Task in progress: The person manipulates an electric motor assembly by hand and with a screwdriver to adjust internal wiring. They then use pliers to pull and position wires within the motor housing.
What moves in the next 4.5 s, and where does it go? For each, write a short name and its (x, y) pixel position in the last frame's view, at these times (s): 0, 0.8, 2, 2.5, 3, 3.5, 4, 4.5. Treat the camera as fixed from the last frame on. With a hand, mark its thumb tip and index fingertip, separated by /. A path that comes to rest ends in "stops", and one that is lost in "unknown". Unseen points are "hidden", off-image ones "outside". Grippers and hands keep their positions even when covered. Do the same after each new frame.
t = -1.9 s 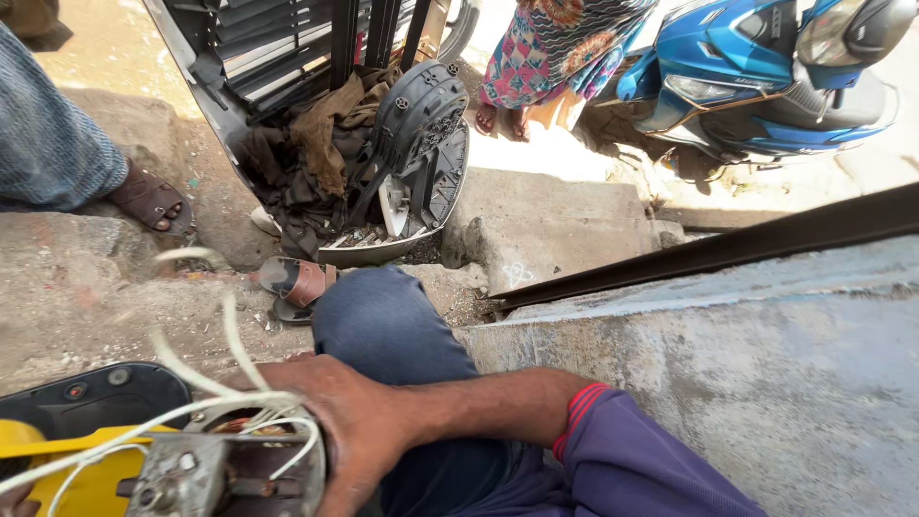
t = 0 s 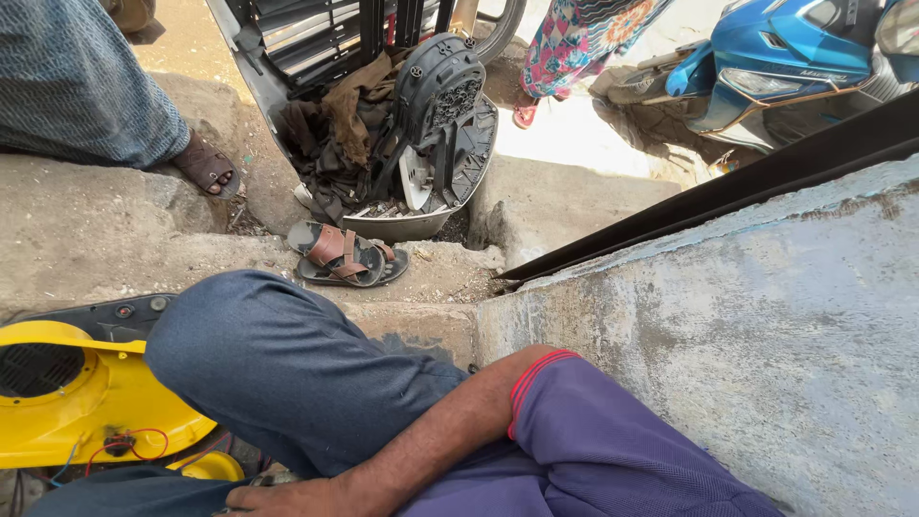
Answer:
electric motor with white wires: hidden (245, 511) outside outside stops
left hand: (223, 416)/(203, 404) outside outside outside outside outside outside outside

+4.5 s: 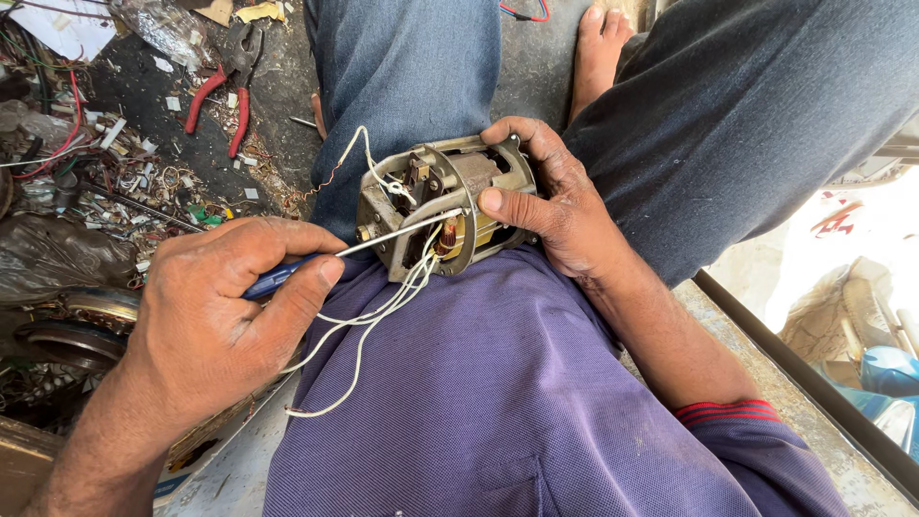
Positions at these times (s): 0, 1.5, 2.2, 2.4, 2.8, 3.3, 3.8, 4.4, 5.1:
blue-handled screwdriver: (345, 253) (367, 238) (398, 238) (402, 232) (376, 243) (414, 220) (420, 229) (372, 252) (374, 237)
left hand: (331, 267)/(325, 246) (379, 245)/(399, 221) (378, 271)/(407, 229) (385, 246)/(381, 235) (365, 252)/(388, 232) (359, 251)/(373, 215) (372, 259)/(407, 227) (361, 251)/(377, 243) (379, 240)/(371, 224)

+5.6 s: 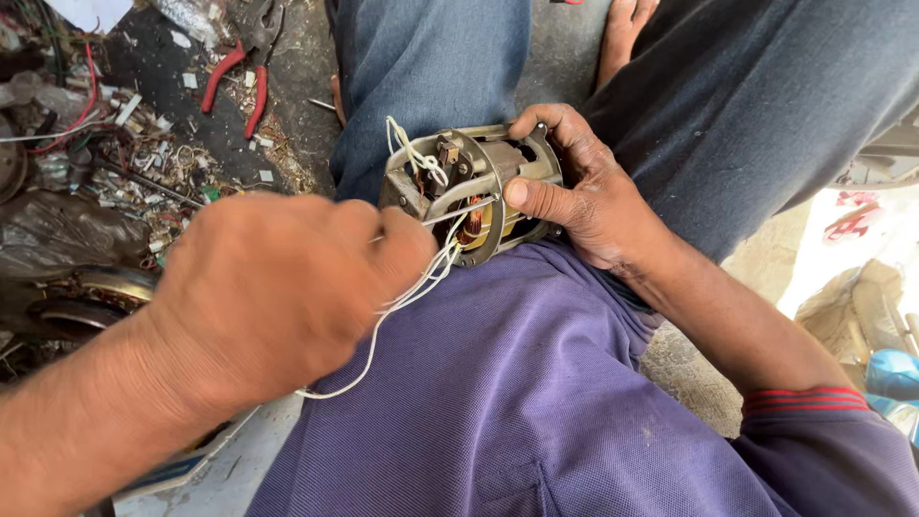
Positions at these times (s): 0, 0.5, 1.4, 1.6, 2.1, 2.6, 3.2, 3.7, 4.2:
blue-handled screwdriver: (427, 223) (385, 240) (378, 233) (395, 226) (444, 205) (412, 212) (406, 223) (410, 218) (374, 232)
left hand: (391, 254)/(385, 237) (393, 250)/(387, 250) (375, 218)/(372, 223) (387, 235)/(387, 239) (392, 223)/(396, 193) (395, 225)/(426, 196) (390, 218)/(383, 216) (394, 249)/(378, 241) (367, 211)/(360, 201)

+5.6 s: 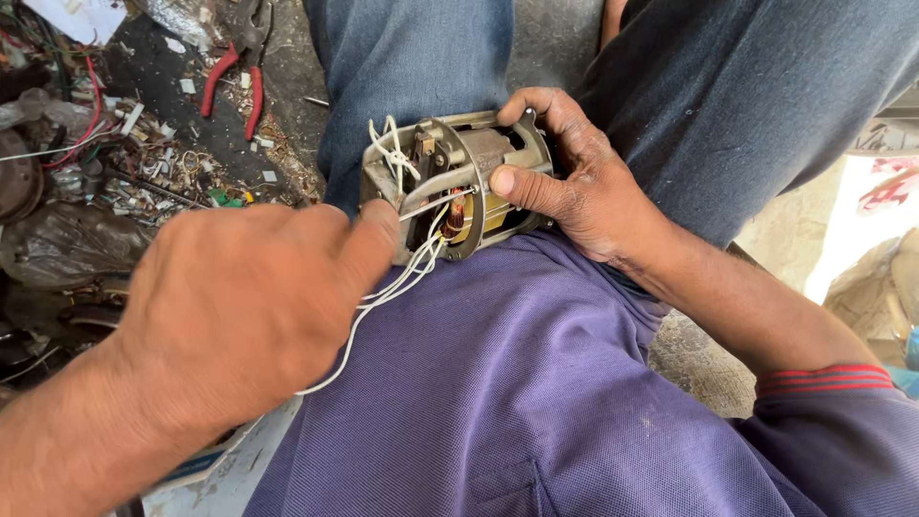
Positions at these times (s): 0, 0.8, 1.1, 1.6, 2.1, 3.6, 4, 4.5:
electric motor with white wires: (457, 185) (454, 191) (452, 191) (456, 191) (451, 193) (452, 196) (469, 196) (449, 202)
blue-handled screwdriver: (404, 217) (385, 226) (396, 223) (356, 237) (413, 223) (405, 242) (351, 259) (387, 243)
left hand: (357, 258)/(369, 216) (373, 236)/(379, 236) (344, 257)/(364, 211) (349, 221)/(350, 223) (373, 248)/(404, 219) (359, 294)/(366, 257) (370, 259)/(364, 233) (359, 270)/(348, 271)
right hand: (493, 181)/(501, 122) (488, 188)/(496, 124) (489, 183)/(493, 126) (490, 189)/(494, 127) (486, 189)/(493, 128) (486, 198)/(491, 130) (499, 187)/(499, 126) (485, 198)/(489, 130)

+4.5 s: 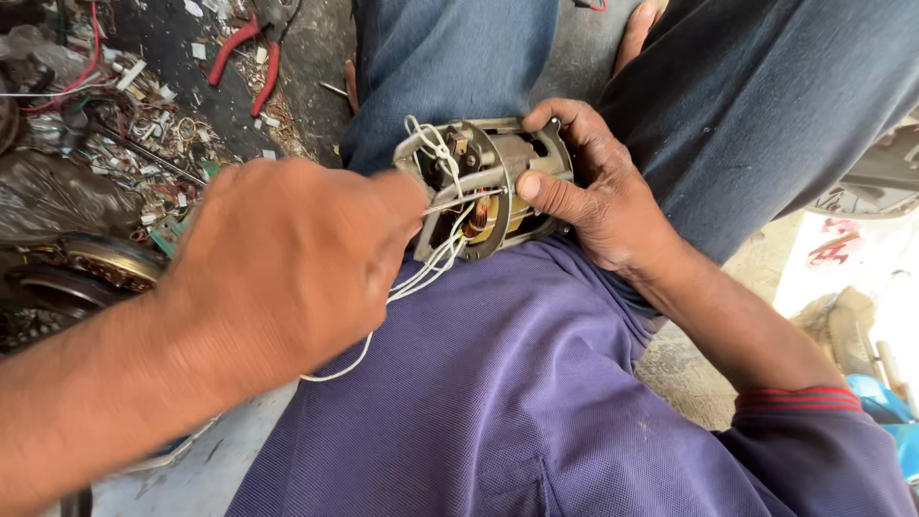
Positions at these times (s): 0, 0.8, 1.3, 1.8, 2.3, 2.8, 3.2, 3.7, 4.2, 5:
electric motor with white wires: (482, 187) (486, 186) (497, 191) (492, 179) (449, 95) (459, 111) (465, 108) (468, 102) (477, 79) (501, 84)
blue-handled screwdriver: (429, 211) (408, 207) (453, 204) (355, 210) (238, 60) (264, 66) (270, 61) (267, 49) (268, 9) (284, 99)
left hand: (400, 232)/(387, 234) (391, 216)/(395, 215) (387, 218)/(390, 188) (443, 213)/(378, 181) (345, 115)/(293, 91) (361, 124)/(297, 97) (368, 117)/(305, 97) (368, 110)/(303, 89) (375, 62)/(320, 52) (358, 121)/(345, 125)
right hand: (520, 186)/(528, 125) (521, 184)/(527, 119) (534, 180)/(534, 120) (541, 176)/(541, 87) (544, 124)/(562, 18) (550, 146)/(548, 29) (547, 154)/(557, 38) (563, 137)/(555, 30) (580, 119)/(564, 35) (542, 192)/(528, 24)

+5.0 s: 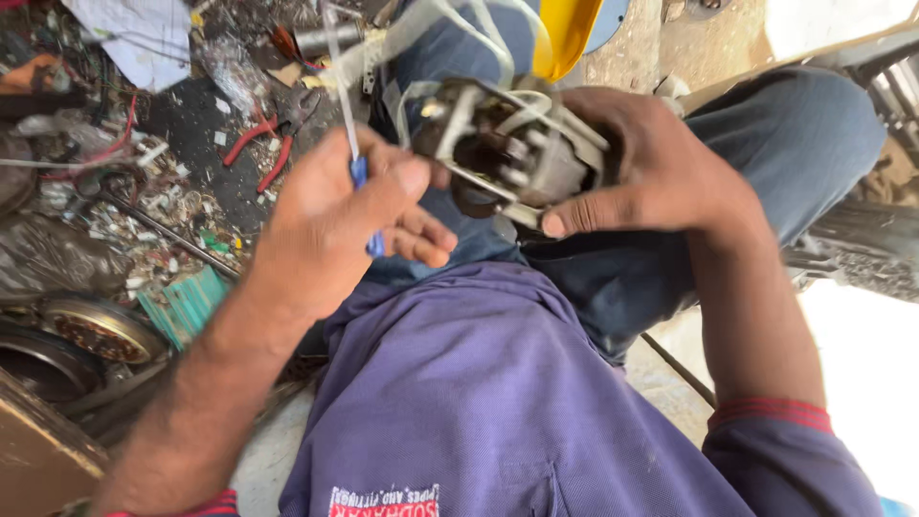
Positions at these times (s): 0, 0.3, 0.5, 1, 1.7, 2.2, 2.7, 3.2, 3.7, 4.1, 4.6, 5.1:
electric motor with white wires: (514, 154) (496, 165) (496, 176) (533, 174) (538, 169) (534, 170) (534, 169) (529, 171) (529, 177) (532, 182) (529, 179) (538, 180)
blue-handled screwdriver: (353, 151) (378, 148) (383, 135) (399, 272) (456, 223) (451, 219) (473, 212) (520, 221) (458, 226) (485, 243) (438, 239) (482, 241)
left hand: (411, 170)/(392, 174) (438, 168)/(397, 173) (446, 152)/(398, 164) (383, 288)/(396, 252) (437, 246)/(449, 217) (435, 240)/(444, 214) (446, 220)/(461, 196) (456, 245)/(464, 220) (450, 229)/(478, 217) (470, 260)/(476, 233) (433, 247)/(474, 239) (460, 264)/(508, 236)
right hand: (544, 236)/(535, 115) (516, 212)/(531, 117) (502, 254)/(560, 122) (515, 243)/(581, 134) (515, 244)/(590, 135) (513, 243)/(589, 138) (515, 238)/(587, 138) (531, 227)/(588, 139) (524, 229)/(585, 139) (532, 240)/(583, 138) (518, 231)/(587, 142) (530, 233)/(596, 150)

